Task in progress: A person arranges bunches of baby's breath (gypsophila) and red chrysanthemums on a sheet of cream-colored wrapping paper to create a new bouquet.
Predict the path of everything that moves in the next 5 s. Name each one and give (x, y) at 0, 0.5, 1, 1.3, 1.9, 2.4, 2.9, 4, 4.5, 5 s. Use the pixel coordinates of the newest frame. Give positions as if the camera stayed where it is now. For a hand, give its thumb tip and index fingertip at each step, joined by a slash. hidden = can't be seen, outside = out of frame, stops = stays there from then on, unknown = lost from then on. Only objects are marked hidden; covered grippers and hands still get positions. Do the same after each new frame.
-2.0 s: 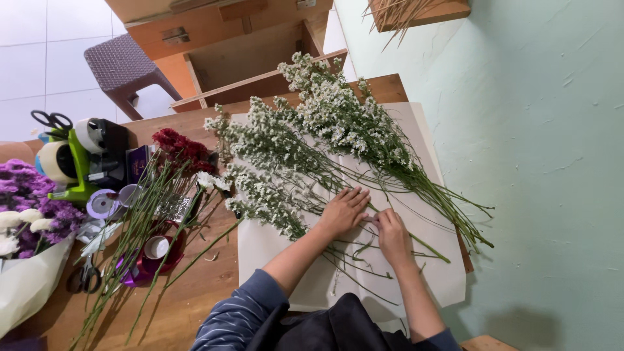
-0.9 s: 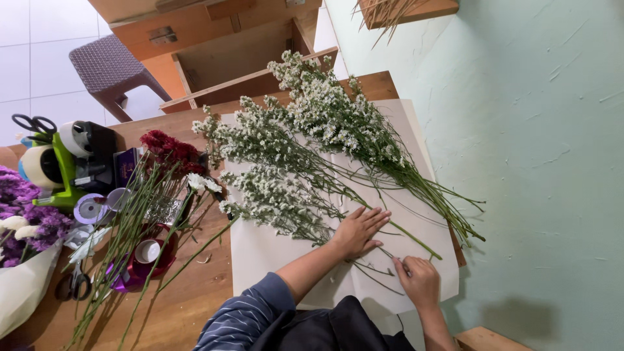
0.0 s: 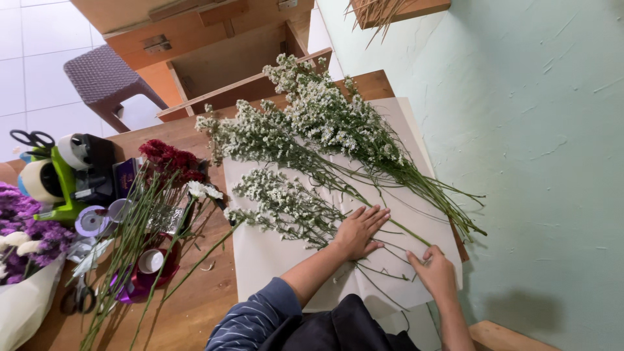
small bunch of baby's breath sprigs: (283, 207) (280, 204) (260, 194) (297, 180) (245, 183) (245, 177) (233, 163) (238, 159) stops
long branched baby's breath stem: (275, 145) (271, 140) (271, 140) (271, 140) (271, 140) (271, 140) (267, 129) (246, 135) stops
left hand: (385, 246)/(390, 214) (376, 246)/(380, 215) (328, 225)/(333, 222) (288, 238)/(289, 238) (246, 230)/(245, 219) (263, 187)/(222, 179) (263, 182)/(235, 169) (213, 132)/(212, 104) (221, 118)/(219, 117) (216, 115)/(216, 114)
right hand: (408, 253)/(426, 264) (388, 236)/(397, 232) (343, 236)/(337, 225) (356, 222)/(355, 223) (301, 216)/(298, 204) (281, 166)/(269, 153) (267, 169)/(271, 163) (264, 164)/(259, 153) (274, 163)/(273, 147) (268, 161)/(271, 150)

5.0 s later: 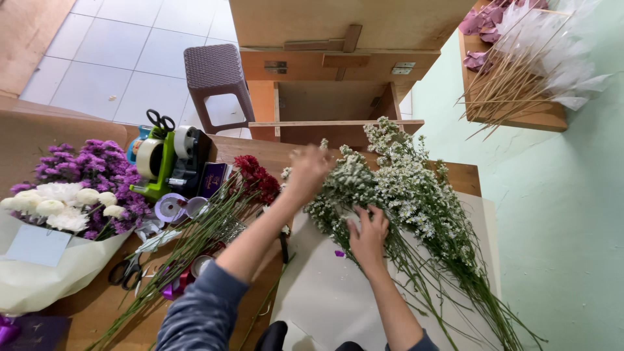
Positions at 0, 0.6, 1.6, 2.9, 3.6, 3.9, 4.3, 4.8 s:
large bunch of baby's breath: (431, 209) (431, 209) (431, 209) (429, 209) (429, 211) (431, 221) (416, 223) (432, 228)
left hand: (322, 161)/(322, 161) (318, 277)/(327, 272) (328, 249)/(328, 246) (385, 249)/(395, 231) (372, 259)/(373, 238) (378, 254)/(380, 241) (415, 294)/(437, 292) (414, 274)/(420, 269)
right hand: (350, 219)/(355, 209) (375, 240)/(377, 231) (344, 251)/(345, 256) (444, 253)/(464, 247) (452, 280)/(479, 264) (476, 271)/(478, 266) (458, 280)/(458, 272) (475, 291)/(480, 282)

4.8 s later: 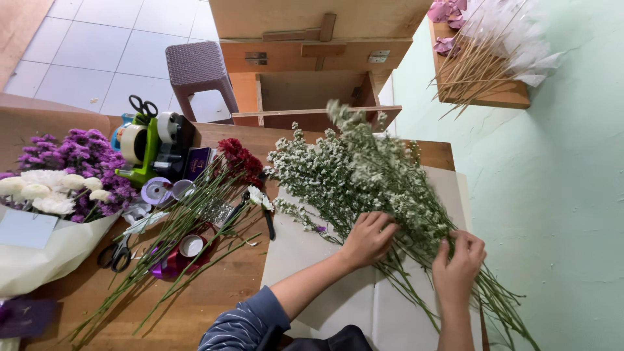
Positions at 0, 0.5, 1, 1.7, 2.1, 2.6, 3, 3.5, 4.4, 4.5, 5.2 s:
large bunch of baby's breath: (405, 193) (416, 200) (405, 191) stops
leafy baby's breath stem: hidden hidden (366, 205) (307, 227) (293, 228) (304, 227) (309, 228) (302, 235) (297, 241) (298, 242) (289, 239)
left hand: (389, 233)/(393, 227) (403, 260)/(401, 259) (387, 229)/(392, 223) (352, 264)/(363, 261) (334, 260)/(333, 249) (349, 279)/(318, 283) (391, 314)/(408, 299) (390, 318)/(393, 318) (386, 327)/(383, 327) (383, 332)/(386, 331) (385, 323)/(384, 324)
right hand: (444, 244)/(449, 236) (478, 256)/(477, 252) (404, 274)/(405, 265) (408, 290)/(432, 247) (426, 280)/(439, 244) (421, 295)/(431, 274) (423, 290)/(420, 279) (443, 285)/(463, 265) (447, 316)/(457, 327) (433, 308)/(441, 305) (417, 296)/(419, 308)

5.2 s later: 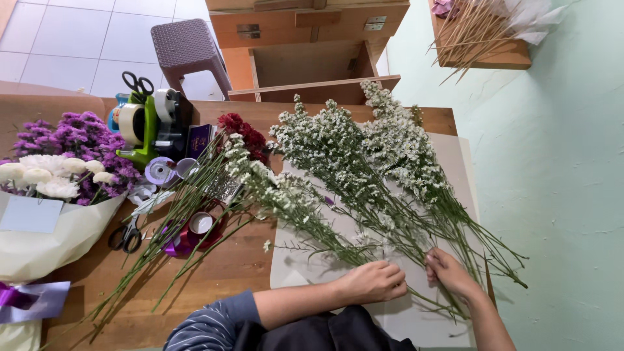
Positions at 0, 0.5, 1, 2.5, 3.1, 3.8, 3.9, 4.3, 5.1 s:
leafy baby's breath stem: (297, 210) (305, 211) (292, 223) (293, 210) stops
baby's breath sprig: hidden (337, 222) (372, 199) (405, 173) (428, 164) hidden hidden hidden hidden
bushy baby's breath stem: hidden hidden hidden hidden hidden (362, 172) (360, 168) (349, 166) (322, 170)
left hand: (399, 282)/(398, 282) (409, 302)/(403, 300) (396, 283)/(391, 283) (386, 202)/(389, 183) (372, 172)/(359, 157) (412, 192)/(418, 212) (408, 190)/(409, 212) (392, 184)/(390, 209) (346, 184)/(348, 206)
right hand: (426, 257)/(429, 267) (375, 258)/(371, 251) (409, 233)/(409, 246) (442, 217)/(439, 213) (470, 210)/(458, 217) (422, 233)/(433, 226) (431, 252)/(437, 245) (438, 272)/(444, 247) (440, 268)/(435, 260)

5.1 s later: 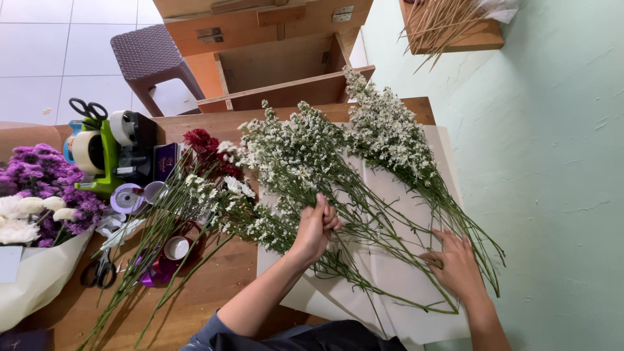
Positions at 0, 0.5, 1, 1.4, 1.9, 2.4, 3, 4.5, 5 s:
bushy baby's breath stem: (293, 183) (288, 180) (271, 173) (270, 175) (260, 174) (255, 194) (254, 191) (276, 168) (283, 146)
left hand: (320, 196)/(323, 219) (308, 196)/(313, 216) (297, 181)/(307, 202) (298, 180)/(310, 202) (288, 178)/(304, 198) (288, 200)/(299, 224) (284, 196)/(296, 218) (315, 179)/(333, 192) (316, 177)/(313, 165)
right hand: (426, 266)/(421, 258) (419, 268)/(422, 265) (408, 267)/(405, 262) (397, 267)/(394, 253) (385, 265)/(380, 257) (409, 248)/(403, 246) (414, 241)/(412, 244) (361, 244)/(385, 196) (382, 165)/(371, 171)

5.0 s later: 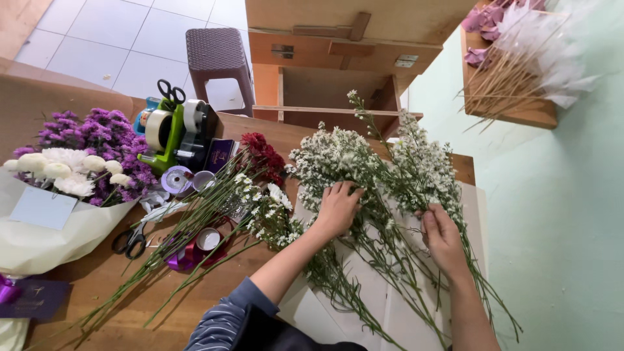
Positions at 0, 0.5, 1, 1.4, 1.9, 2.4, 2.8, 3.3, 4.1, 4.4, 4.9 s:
leafy baby's breath stem: (291, 239) (291, 239) (291, 239) (291, 239) (285, 233) (376, 204) (345, 188) (343, 189) (351, 194) stops
bushy baby's breath stem: (333, 168) (321, 167) (321, 167) (321, 167) hidden hidden hidden hidden hidden hidden hidden
thin baby's breath sprig: (392, 161) (369, 182) hidden hidden hidden hidden hidden hidden hidden hidden hidden
left hand: (359, 205)/(359, 193) (344, 203)/(345, 191) (359, 183)/(358, 165) (368, 199)/(371, 184) (306, 258)/(312, 258) (339, 246)/(338, 250) (342, 221)/(342, 211) (338, 215)/(338, 209) (355, 211)/(351, 197) (355, 196)/(347, 177) (348, 191)/(345, 178)
right hand: (432, 212)/(419, 214) (383, 213)/(382, 216) (404, 212)/(403, 213) (382, 198)/(384, 186) (328, 296)/(340, 263) (408, 271)/(407, 270) (377, 226)/(380, 217) (373, 239)/(375, 226) (363, 174)/(363, 161) (378, 171)/(376, 167) (370, 178)/(363, 165)

